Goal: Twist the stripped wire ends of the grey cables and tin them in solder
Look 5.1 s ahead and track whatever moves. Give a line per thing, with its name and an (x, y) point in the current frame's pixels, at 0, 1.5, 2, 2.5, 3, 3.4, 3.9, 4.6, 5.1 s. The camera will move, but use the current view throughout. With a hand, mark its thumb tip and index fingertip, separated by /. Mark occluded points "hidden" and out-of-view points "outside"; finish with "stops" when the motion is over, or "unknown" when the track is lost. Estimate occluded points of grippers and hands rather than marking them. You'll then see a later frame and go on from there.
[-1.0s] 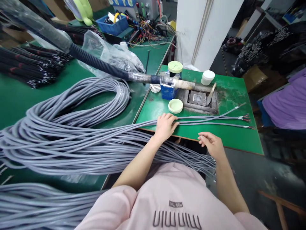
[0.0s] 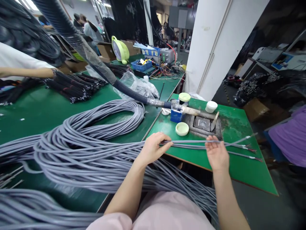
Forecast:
grey cable with stripped wire ends: (234, 143) (202, 165) (203, 166) (203, 166) (203, 165) (202, 166) (204, 164) (203, 166) (201, 164)
left hand: (172, 143)/(171, 143) (199, 153)/(199, 153) (197, 149)/(195, 151) (196, 148)/(196, 151) (198, 153)/(199, 152) (197, 148)/(196, 150) stops
right hand: (222, 140)/(215, 137) (200, 161)/(196, 166) (202, 160)/(198, 168) (202, 159)/(198, 166) (203, 160)/(199, 166) (201, 159)/(197, 167) (201, 159)/(197, 162) (200, 160)/(196, 164) (198, 158)/(195, 163)

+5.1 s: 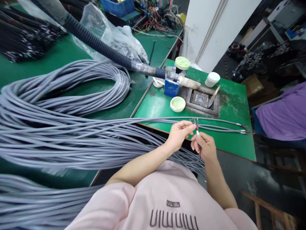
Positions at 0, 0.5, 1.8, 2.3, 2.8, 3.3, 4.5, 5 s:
grey cable with stripped wire ends: (199, 142) (200, 142) (197, 143) (200, 143) (199, 141) (205, 125) (215, 111) (214, 112)
left hand: (196, 125)/(194, 127) (195, 126)/(194, 130) (194, 127)/(193, 129) (195, 132)/(193, 131) (192, 124)/(190, 125) (177, 118)/(176, 120) (180, 123)/(182, 124) (181, 124)/(182, 125)
right hand: (196, 137)/(192, 140) (198, 137)/(193, 141) (196, 138)/(191, 143) (193, 131)/(192, 126) (194, 127)/(193, 125) (191, 104)/(192, 108) (202, 95)/(203, 98) (206, 98)/(207, 99)

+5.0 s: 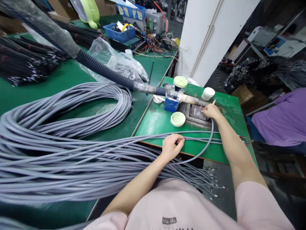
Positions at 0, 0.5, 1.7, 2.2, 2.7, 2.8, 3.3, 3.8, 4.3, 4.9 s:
grey cable with stripped wire ends: (213, 125) (212, 125) (201, 151) (199, 148) (199, 151) (198, 153) (198, 162) (197, 161) (190, 154) (208, 122)
left hand: (183, 140)/(184, 141) (183, 140)/(184, 141) (193, 139)/(191, 134) (190, 135)/(189, 134) (196, 139)/(198, 135) (196, 141)/(198, 139) (202, 155)/(201, 157) (198, 153)/(197, 153) (189, 144)/(190, 144) (186, 143)/(186, 140)
right hand: (203, 111)/(204, 112) (203, 112)/(204, 112) (192, 134)/(191, 138) (194, 138)/(191, 135) (199, 142)/(197, 133) (197, 144)/(195, 136) (199, 139)/(198, 144) (198, 141)/(197, 145) (199, 146)/(196, 141) (205, 123)/(200, 118)

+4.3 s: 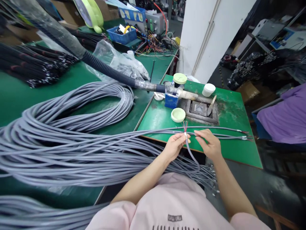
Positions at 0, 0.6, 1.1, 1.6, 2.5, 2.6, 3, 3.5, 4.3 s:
grey cable with stripped wire ends: (188, 146) (205, 114) (191, 102) (190, 105) (214, 99) (214, 99) (210, 100) (212, 120) (206, 155)
left hand: (187, 136)/(189, 137) (185, 135)/(185, 134) (181, 137)/(181, 137) (181, 137)/(182, 136) (179, 135)/(182, 133) (180, 135)/(182, 133) (180, 135)/(182, 132) (187, 133)/(190, 131) (203, 146)/(202, 148)
right hand: (197, 139)/(194, 133) (202, 115)/(197, 111) (183, 103)/(182, 104) (180, 104)/(179, 105) (208, 97)/(206, 100) (207, 97)/(206, 100) (205, 99)/(203, 101) (206, 120)/(203, 115) (201, 155)/(201, 162)

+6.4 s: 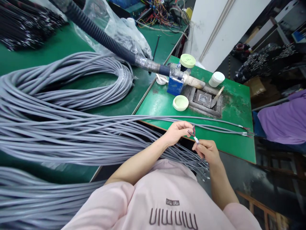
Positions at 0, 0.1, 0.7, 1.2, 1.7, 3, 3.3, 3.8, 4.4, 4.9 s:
grey cable with stripped wire ends: (201, 148) (201, 148) (203, 140) (205, 134) (207, 137) (219, 115) (218, 116) (225, 117) hidden hidden
left hand: (194, 131)/(193, 131) (194, 132)/(193, 131) (195, 128)/(193, 129) (199, 127)/(197, 129) (199, 125)/(197, 127) (189, 123)/(189, 125) (189, 123)/(189, 124) (188, 123)/(189, 124) (198, 128)/(198, 124) (182, 118)/(180, 118)
right hand: (196, 145)/(193, 150) (196, 145)/(193, 150) (191, 139)/(195, 125) (197, 131)/(197, 122) (200, 131)/(198, 125) (208, 98)/(209, 102) (207, 98)/(208, 102) (214, 98)/(216, 103) (232, 173)/(232, 172) (186, 145)/(181, 141)

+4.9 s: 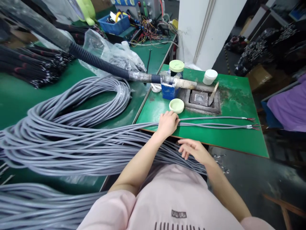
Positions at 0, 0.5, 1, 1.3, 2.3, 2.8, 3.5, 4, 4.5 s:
grey cable with stripped wire ends: (233, 118) (249, 117) (196, 140) (201, 144) (198, 142) (195, 139) (193, 139) (198, 140) (202, 128)
left hand: (179, 120)/(177, 120) (194, 140)/(196, 135) (194, 130)/(190, 136) (200, 135)/(196, 136) (193, 125)/(191, 127) (191, 125)/(192, 124) (189, 124)/(188, 124) (193, 130)/(192, 131) (183, 122)/(184, 123)
right hand: (184, 146)/(180, 143) (224, 134)/(216, 129) (195, 151)/(192, 146) (197, 142)/(194, 146) (198, 141)/(194, 144) (193, 137)/(189, 139) (190, 137)/(186, 136) (194, 131)/(191, 128) (193, 123)/(193, 126)

